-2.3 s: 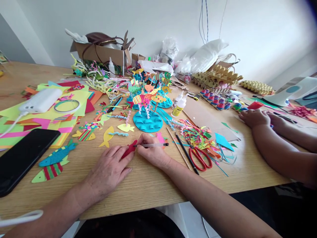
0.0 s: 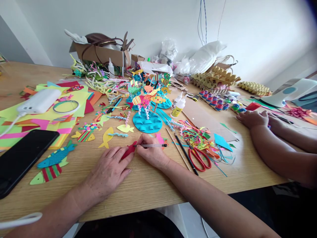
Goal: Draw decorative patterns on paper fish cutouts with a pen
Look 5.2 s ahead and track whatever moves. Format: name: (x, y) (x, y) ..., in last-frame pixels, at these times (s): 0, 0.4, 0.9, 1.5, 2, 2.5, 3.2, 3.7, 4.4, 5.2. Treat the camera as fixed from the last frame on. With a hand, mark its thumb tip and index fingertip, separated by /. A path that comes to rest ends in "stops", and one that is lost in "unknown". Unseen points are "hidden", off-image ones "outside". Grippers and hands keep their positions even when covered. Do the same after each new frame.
clear pen with black end: (150, 145) (150, 146) (152, 145) (150, 145) (153, 144) (152, 145) (157, 142) (149, 145) (144, 149) (153, 151)
red paper fish cutout: (129, 150) (129, 151) (130, 149) (130, 150) (130, 150) (130, 150) (131, 149) (130, 151) (126, 152) (116, 154)
left hand: (128, 166)/(134, 153) (129, 166)/(134, 153) (128, 165)/(134, 153) (128, 165)/(134, 152) (128, 165)/(134, 153) (128, 165)/(134, 152) (128, 165)/(133, 153) (125, 160)/(129, 148) (122, 155)/(127, 142) (109, 155)/(116, 147)
right hand: (139, 147)/(138, 147) (140, 147)/(140, 147) (140, 146)/(140, 147) (139, 148)/(139, 147) (141, 146)/(141, 146) (140, 147)/(140, 147) (144, 141)/(143, 141) (138, 143)/(134, 136) (138, 145)/(132, 141) (136, 146)/(136, 142)

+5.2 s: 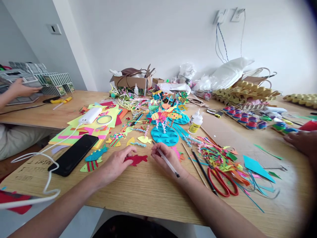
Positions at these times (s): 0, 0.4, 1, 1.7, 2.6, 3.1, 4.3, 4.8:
clear pen with black end: (168, 163) (171, 161) (174, 161) (160, 182) (163, 159) (165, 162) (176, 150) (176, 148)
red paper fish cutout: (136, 160) (98, 151) stops
left hand: (131, 160)/(137, 154) (99, 150)/(96, 153) (111, 153)/(109, 157) (143, 141)/(146, 142) (144, 144)/(147, 148) (146, 143)/(145, 148) (158, 159)/(157, 166) (159, 154)/(160, 158)
right hand: (153, 156)/(153, 152) (157, 152)/(157, 150) (163, 146)/(160, 147) (147, 174)/(145, 170) (160, 150)/(158, 153) (155, 151)/(157, 153) (175, 149)/(174, 146) (174, 149)/(174, 145)

